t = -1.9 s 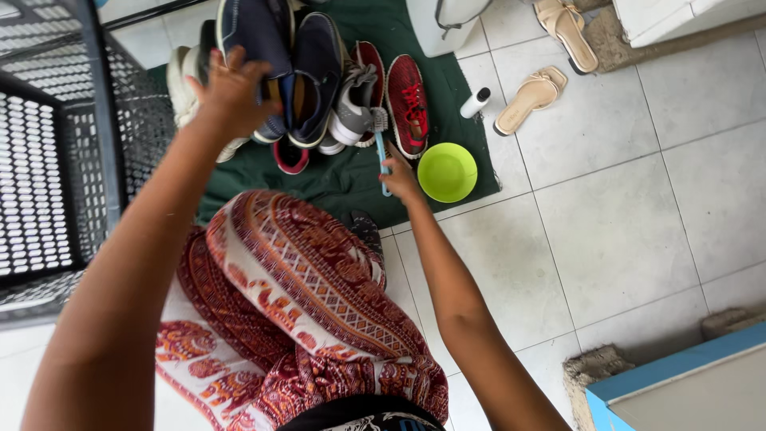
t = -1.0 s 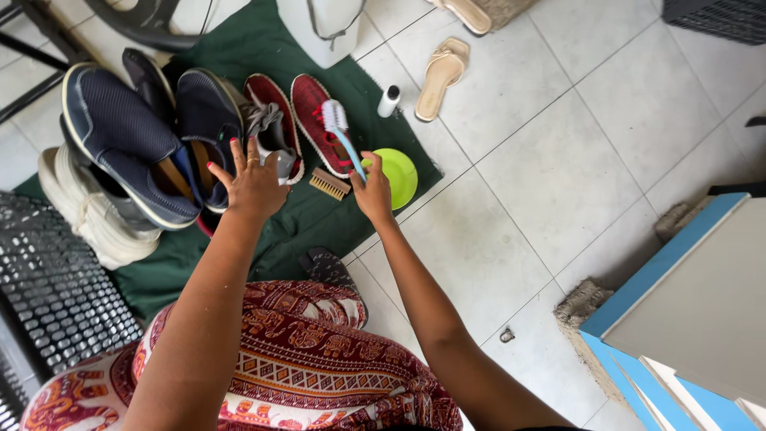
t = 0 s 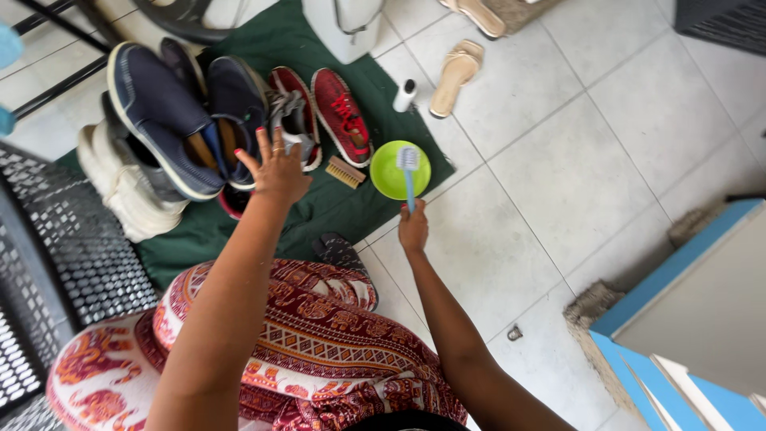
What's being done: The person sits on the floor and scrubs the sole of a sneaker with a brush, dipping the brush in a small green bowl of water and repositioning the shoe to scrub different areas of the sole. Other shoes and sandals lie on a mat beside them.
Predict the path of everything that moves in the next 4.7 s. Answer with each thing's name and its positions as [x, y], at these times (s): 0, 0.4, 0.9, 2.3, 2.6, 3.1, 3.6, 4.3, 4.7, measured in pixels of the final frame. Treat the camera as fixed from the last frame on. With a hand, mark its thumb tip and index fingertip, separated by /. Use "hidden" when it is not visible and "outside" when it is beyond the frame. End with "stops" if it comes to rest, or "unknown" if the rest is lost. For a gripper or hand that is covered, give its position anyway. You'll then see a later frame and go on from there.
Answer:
light blue scrub brush with white bristles: [409, 180] [404, 185] [406, 181] [441, 153] outside outside [202, 18] [206, 54] [230, 14]
navy sneaker with blue and white sole: [237, 115] [237, 115] [237, 115] [213, 80] [188, 47] [226, 48] [130, 67] [173, 80] [180, 83]
left hand: [313, 179]/[297, 139] [307, 183]/[291, 147] [278, 194]/[262, 161] [168, 100]/[109, 85] [51, 128]/[70, 104] [111, 102]/[163, 83] [61, 130]/[92, 135] [89, 135]/[128, 143] [124, 124]/[134, 125]
right hand: [402, 195]/[411, 189] [399, 201]/[407, 196] [401, 202]/[405, 194] [429, 174]/[431, 177] [393, 45]/[386, 33] outside [252, 49]/[253, 41] [251, 92]/[257, 86] [269, 52]/[279, 49]

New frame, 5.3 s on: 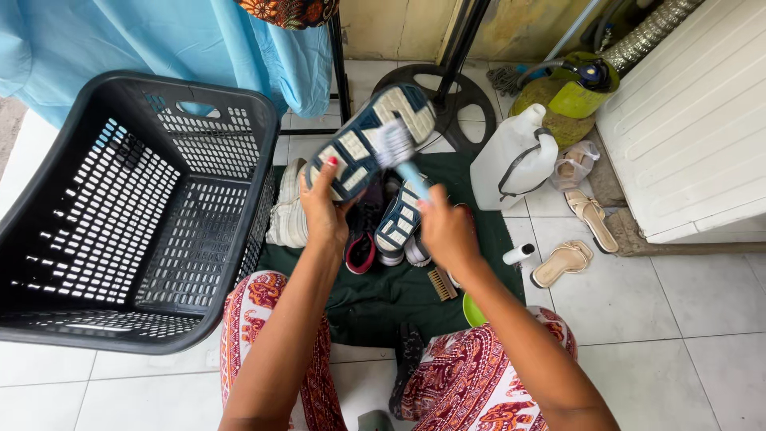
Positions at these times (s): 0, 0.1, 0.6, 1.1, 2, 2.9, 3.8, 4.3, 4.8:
light blue scrub brush with white bristles: [407, 168] [373, 194] [371, 173] [398, 169] [430, 149] [460, 130] [447, 145] [430, 159] [428, 159]
navy sneaker with blue and white sole: [369, 144] [356, 136] [362, 139] [374, 143] [386, 154] [389, 157] [369, 126] [367, 130] [378, 139]
left hand: [329, 162]/[327, 157] [309, 155]/[311, 151] [312, 164]/[317, 157] [317, 170]/[320, 165] [321, 170]/[336, 171] [309, 170]/[334, 168] [287, 175]/[309, 159] [280, 175]/[305, 160] [297, 173]/[324, 162]
right hand: [423, 203]/[432, 202] [402, 221]/[411, 215] [395, 206]/[403, 203] [421, 207]/[428, 204] [441, 184]/[449, 185] [469, 160]/[476, 166] [459, 184]/[468, 185] [453, 196]/[461, 198] [450, 194]/[456, 196]

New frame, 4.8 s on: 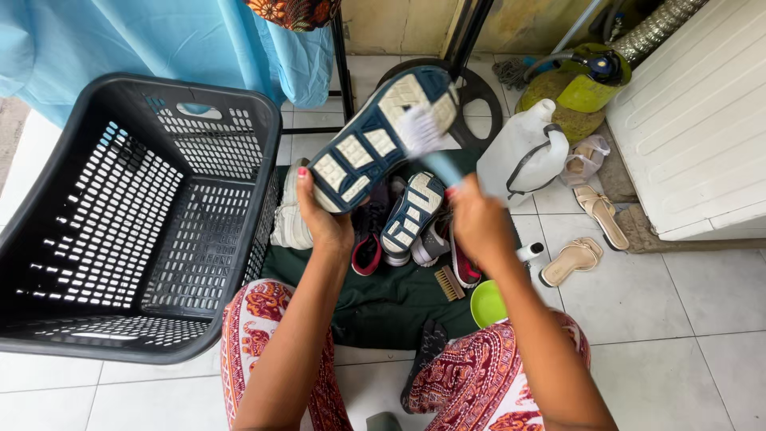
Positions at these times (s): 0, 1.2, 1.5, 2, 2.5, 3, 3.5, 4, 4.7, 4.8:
light blue scrub brush with white bristles: [434, 158] [476, 149] [378, 197] [353, 207] [340, 223] [373, 207] [412, 181] [451, 157] [432, 131] [429, 141]
navy sneaker with blue and white sole: [383, 139] [400, 164] [381, 155] [377, 144] [364, 138] [369, 136] [369, 147] [374, 155] [387, 168] [391, 167]
left hand: [300, 174]/[328, 163] [331, 172]/[339, 178] [311, 179]/[325, 177] [299, 174]/[325, 167] [276, 174]/[315, 167] [307, 168]/[310, 163] [300, 169]/[302, 168] [312, 176]/[311, 176] [323, 194]/[335, 190] [329, 192]/[344, 184]
right hand: [457, 194]/[463, 196] [481, 175]/[486, 183] [405, 228]/[416, 226] [383, 238]/[395, 234] [368, 252]/[383, 243] [397, 242]/[409, 233] [429, 219]/[438, 219] [455, 196]/[457, 204] [449, 168]/[454, 169] [453, 174]/[456, 166]

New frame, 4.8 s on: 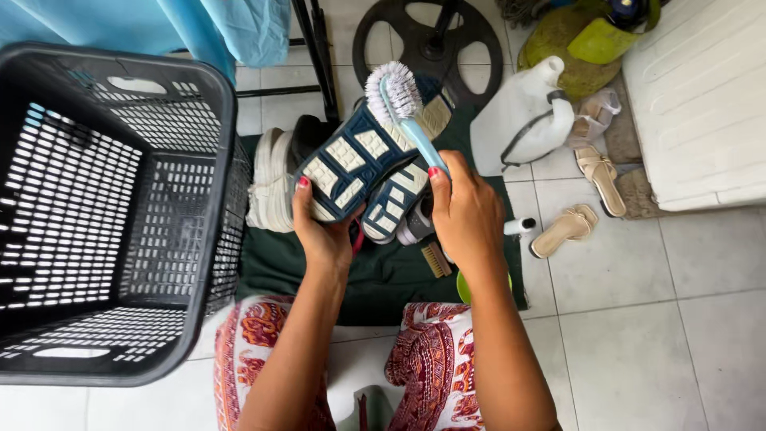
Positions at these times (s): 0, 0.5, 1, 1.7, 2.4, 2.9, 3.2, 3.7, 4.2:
light blue scrub brush with white bristles: [412, 127] [409, 150] [428, 113] [465, 131] [349, 210] [347, 206] [470, 122] [469, 120] [478, 114]
navy sneaker with blue and white sole: [371, 148] [371, 130] [361, 134] [372, 148] [382, 152] [369, 148] [363, 148] [370, 148] [379, 151]
left hand: [302, 182]/[320, 167] [287, 166]/[300, 149] [280, 163]/[292, 147] [308, 165]/[317, 157] [290, 170]/[332, 164] [284, 163]/[321, 154] [268, 184]/[303, 165] [269, 181]/[302, 163] [275, 174]/[319, 161]
right hand: [438, 168]/[442, 156] [426, 186]/[439, 180] [446, 155]/[455, 146] [459, 166]/[467, 164] [375, 242]/[384, 231] [373, 243]/[385, 235] [465, 159]/[474, 157] [462, 161]/[471, 158] [469, 152]/[478, 150]

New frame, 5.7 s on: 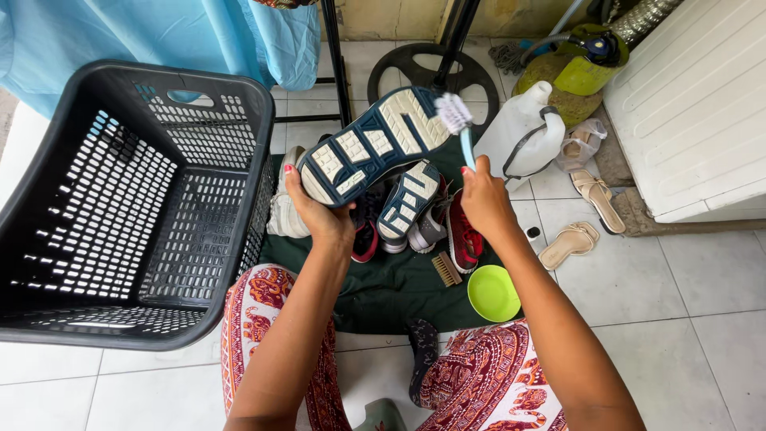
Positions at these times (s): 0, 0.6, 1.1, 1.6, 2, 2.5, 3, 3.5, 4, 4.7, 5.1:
light blue scrub brush with white bristles: [463, 136] [456, 147] [450, 151] [448, 153] [479, 133] [485, 132] [493, 133] [482, 143] [482, 137] [424, 177] [492, 136]
navy sneaker with blue and white sole: [373, 146] [368, 142] [368, 144] [373, 151] [381, 149] [371, 137] [368, 133] [383, 153] [383, 151] [391, 150] [394, 153]
left hand: [286, 171]/[319, 159] [276, 173]/[305, 149] [272, 172]/[312, 158] [282, 174]/[321, 162] [285, 175]/[325, 166] [275, 178]/[310, 161] [271, 181]/[305, 163] [291, 180]/[328, 175] [289, 174]/[322, 172] [299, 173]/[331, 169] [300, 171]/[327, 168]
right hand: [458, 169]/[468, 168] [454, 187]/[466, 184] [447, 191]/[458, 184] [445, 192]/[459, 186] [468, 173]/[478, 168] [474, 172]/[483, 172] [478, 174]/[486, 171] [479, 178]/[487, 176] [474, 174]/[483, 172] [429, 218]/[438, 209] [485, 170]/[495, 170]

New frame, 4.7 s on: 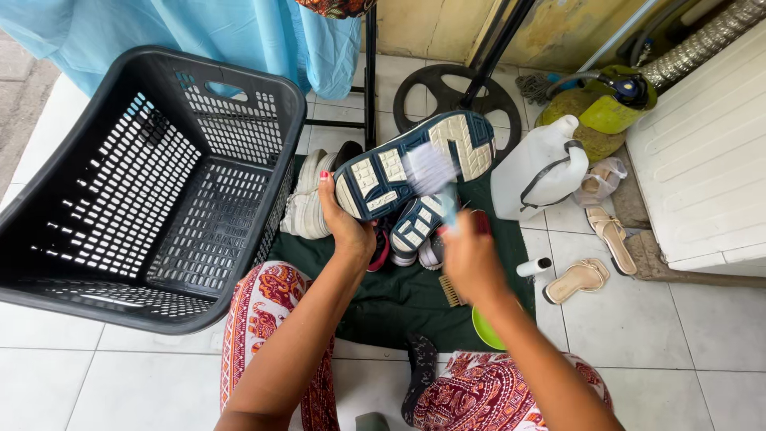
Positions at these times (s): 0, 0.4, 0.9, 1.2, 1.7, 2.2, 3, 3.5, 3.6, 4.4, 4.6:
light blue scrub brush with white bristles: [443, 194] [515, 162] [501, 160] [371, 224] [396, 218] [527, 187] [595, 182] [501, 332] [494, 334] [498, 340] [530, 317]
navy sneaker with blue and white sole: [414, 164] [417, 167] [420, 172] [407, 167] [403, 168] [442, 172] [463, 185] [401, 154] [402, 158] [477, 176] [528, 233]
left hand: [322, 176]/[353, 175] [323, 174]/[350, 174] [329, 174]/[361, 179] [320, 169]/[349, 178] [323, 173]/[351, 172] [328, 162]/[368, 166] [429, 238]/[407, 179] [371, 210]/[346, 157] [374, 211]/[349, 161] [420, 233]/[402, 176] [437, 253]/[438, 216]
right hand: [444, 236]/[453, 228] [505, 195]/[514, 196] [487, 195]/[498, 191] [398, 253]/[408, 240] [413, 254]/[426, 237] [549, 186]/[502, 191] [578, 187]/[572, 180] [492, 339]/[506, 331] [485, 344]/[500, 333] [492, 360]/[507, 344] [517, 336]/[534, 324]

